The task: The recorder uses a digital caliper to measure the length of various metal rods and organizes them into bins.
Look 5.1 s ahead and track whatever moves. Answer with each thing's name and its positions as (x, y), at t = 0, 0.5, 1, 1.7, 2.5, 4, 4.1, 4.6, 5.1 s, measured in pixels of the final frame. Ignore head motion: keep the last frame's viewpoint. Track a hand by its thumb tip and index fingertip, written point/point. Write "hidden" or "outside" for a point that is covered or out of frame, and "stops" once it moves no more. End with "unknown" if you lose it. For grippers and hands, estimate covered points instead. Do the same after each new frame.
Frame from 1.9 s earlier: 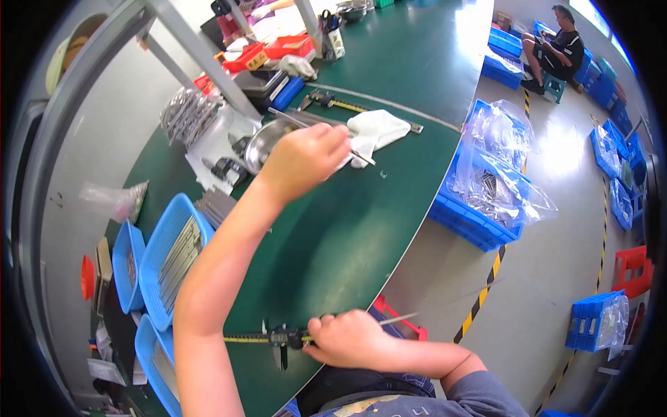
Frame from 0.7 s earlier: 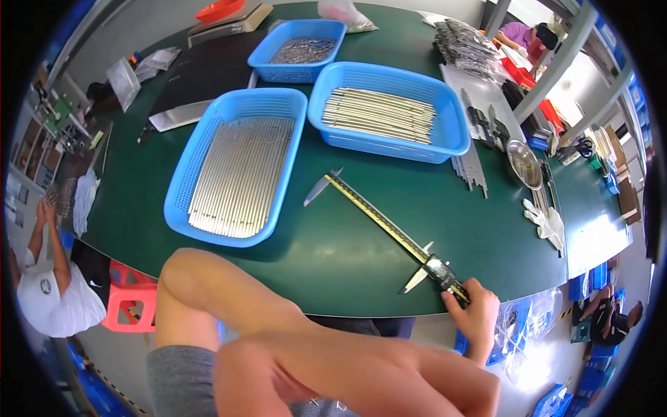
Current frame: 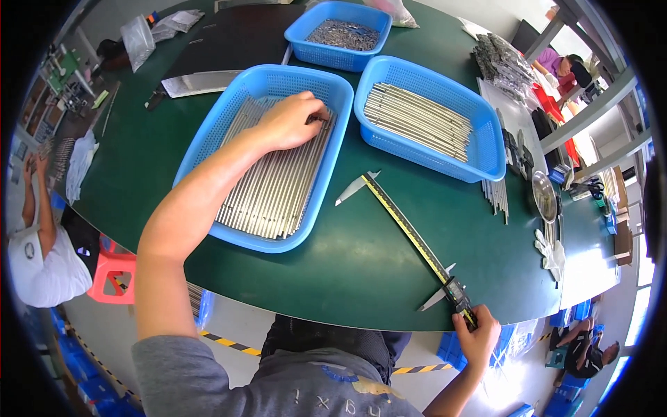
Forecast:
long digital caliper with yellow scale: (423, 250) (419, 254) (422, 254) (421, 260) (415, 265) (432, 279) (430, 280) (407, 264) (419, 255)
thin metal rod: hidden (366, 167) (385, 259) (378, 255) (376, 255) (551, 223) (548, 218) hidden hidden
left hand: (316, 125)/(320, 116) (361, 140)/(393, 100) (406, 309)/(426, 329) (399, 308)/(413, 301) (389, 298)/(403, 295) (549, 219)/(554, 225) (545, 214)/(548, 217) (437, 73)/(442, 66) (309, 112)/(309, 113)
right hand: (456, 318)/(471, 321) (449, 316)/(467, 320) (449, 321)/(466, 326) (446, 335)/(459, 335) (439, 333)/(453, 341) (427, 311)/(442, 319) (424, 313)/(441, 320) (432, 317)/(453, 324) (450, 317)/(468, 322)

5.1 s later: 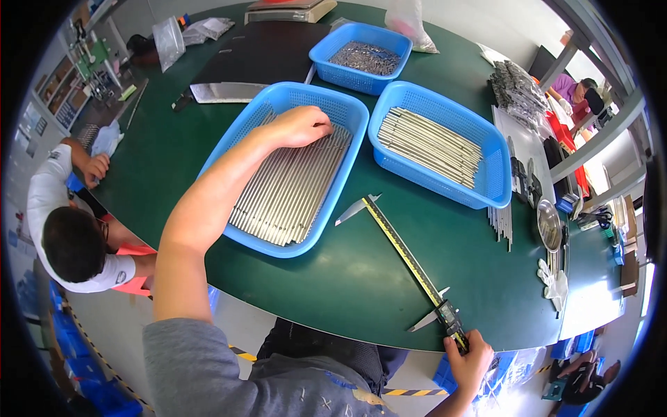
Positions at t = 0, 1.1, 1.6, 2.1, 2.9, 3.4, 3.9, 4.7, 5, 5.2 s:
long digital caliper with yellow scale: (421, 277) (419, 276) (454, 268) (476, 325) (474, 377) (454, 337) (471, 272) (494, 265) stops
left hand: (327, 130)/(327, 132) (321, 135)/(313, 136) (306, 122)/(299, 121) (408, 198)/(419, 208) (378, 287)/(431, 335) (357, 251)/(396, 287) (335, 251)/(357, 258) (342, 250)/(353, 248) (345, 243)/(356, 244) (345, 251)/(358, 250)
right hand: (446, 340)/(463, 346) (442, 342)/(461, 347) (474, 309)/(489, 304) (482, 367)/(500, 366) (430, 378)/(463, 360) (436, 340)/(459, 320) (449, 272)/(463, 267) (545, 287)/(556, 278) (564, 299)/(568, 296) (548, 298)/(552, 295)

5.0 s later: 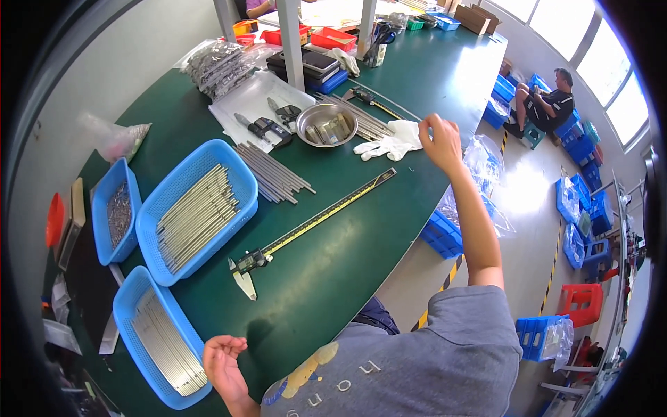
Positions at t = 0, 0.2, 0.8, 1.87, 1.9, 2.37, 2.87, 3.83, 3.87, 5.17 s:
white glove: (394, 141) (392, 141) (296, 192) (257, 279) (258, 282) (269, 267) (273, 247) (272, 251) (270, 254) (242, 254)
left hand: (217, 350)/(226, 337) (223, 352)/(232, 338) (289, 295)/(313, 287) (295, 288)/(288, 283) (298, 290)/(292, 285) (307, 300)/(301, 298) (298, 280)/(291, 278) (269, 275)/(255, 272) (245, 266)/(237, 265) (311, 301)/(307, 307)
right hand: (422, 130)/(423, 124) (412, 145)/(413, 138) (329, 166)/(318, 171) (307, 288)/(294, 286) (305, 288)/(291, 287) (300, 231)/(274, 229) (265, 204)/(242, 225) (257, 236)/(228, 230) (254, 247)/(226, 238) (225, 198)/(200, 188)

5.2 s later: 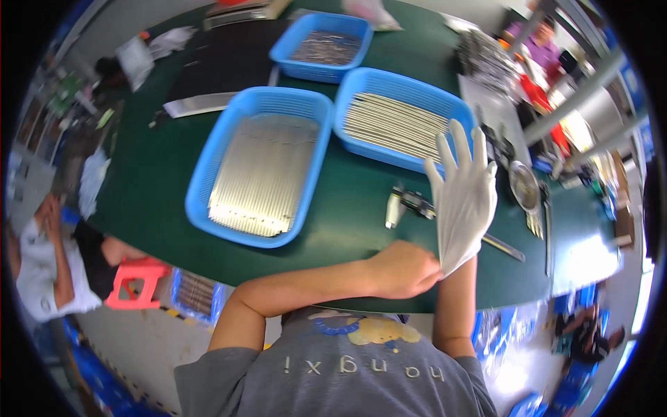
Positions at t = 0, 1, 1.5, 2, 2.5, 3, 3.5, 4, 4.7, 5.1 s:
left hand: (432, 274)/(418, 274) (212, 149)/(205, 156) (200, 161)/(194, 165) (212, 155)/(207, 158) (219, 153)/(214, 157) (220, 150)/(214, 156) (221, 149)/(215, 155) (220, 149)/(214, 154) (213, 149)/(209, 150) (206, 149)/(199, 146)
right hand: (492, 161)/(466, 127) (292, 65)/(319, 78) (287, 55)/(313, 76) (300, 65)/(320, 86) (263, 114)/(289, 129) (246, 112)/(264, 129) (243, 116)/(256, 129) (247, 116)/(262, 131) (247, 137)/(252, 135) (239, 128)/(244, 129)

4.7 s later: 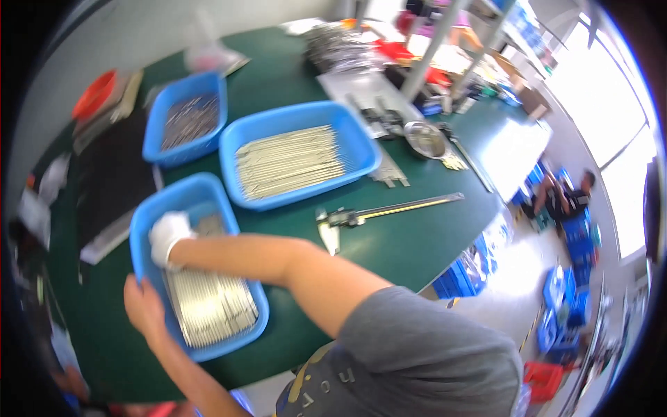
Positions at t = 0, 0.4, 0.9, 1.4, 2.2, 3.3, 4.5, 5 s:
bundle of metal rods: hidden hidden (162, 269) (169, 276) (152, 264) (303, 284) (306, 278) (302, 278)
left hand: (143, 278)/(140, 280) (137, 281)/(130, 281) (176, 281)/(157, 274) (180, 278)/(173, 264) (181, 366)/(157, 357) (336, 274)/(328, 282) (329, 268)/(321, 280) (311, 303)/(321, 286)
right hand: (163, 249)/(165, 243) (151, 244)/(156, 241) (142, 240)/(145, 240) (135, 215)/(137, 228) (102, 162)/(106, 188) (273, 295)/(260, 280) (271, 297)/(260, 285) (265, 296)/(256, 285)

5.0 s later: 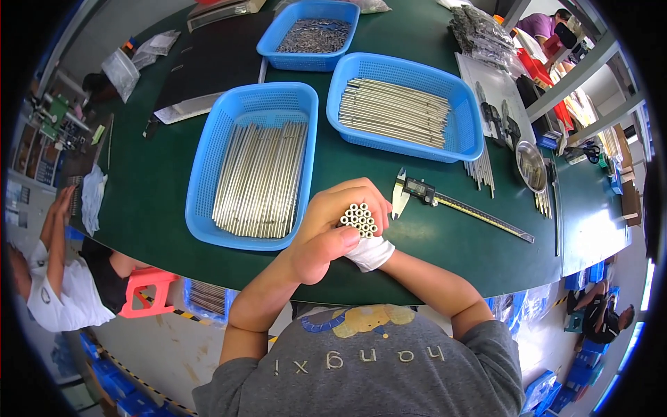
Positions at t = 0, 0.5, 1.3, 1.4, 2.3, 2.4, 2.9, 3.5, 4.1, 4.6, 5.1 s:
bundle of metal rods: (357, 221) (351, 219) (344, 220) (344, 220) (337, 220) (337, 219) (296, 207) (272, 179) (274, 155) (293, 167) (319, 151)
thin metal rod: hidden hidden hidden hidden (320, 208) (318, 207) (285, 203) (491, 109) (532, 173) hidden hidden
left hand: (356, 240)/(373, 234) (357, 229)/(368, 232) (308, 210)/(333, 204) (309, 207)/(336, 204) (319, 215)/(314, 203) (316, 214)/(311, 202) (261, 197)/(260, 184) outside (538, 127)/(535, 124) (465, 22)/(450, 24) (250, 163)/(231, 161)
right hand: (312, 221)/(310, 208) (315, 223)/(313, 218) (316, 223)/(325, 222) (316, 221)/(325, 220) (314, 225)/(324, 223) (314, 225)/(323, 223) (301, 227)/(304, 221) (284, 201)/(287, 204) (312, 194)/(301, 185) (297, 204)/(294, 205) (321, 177)/(332, 178)

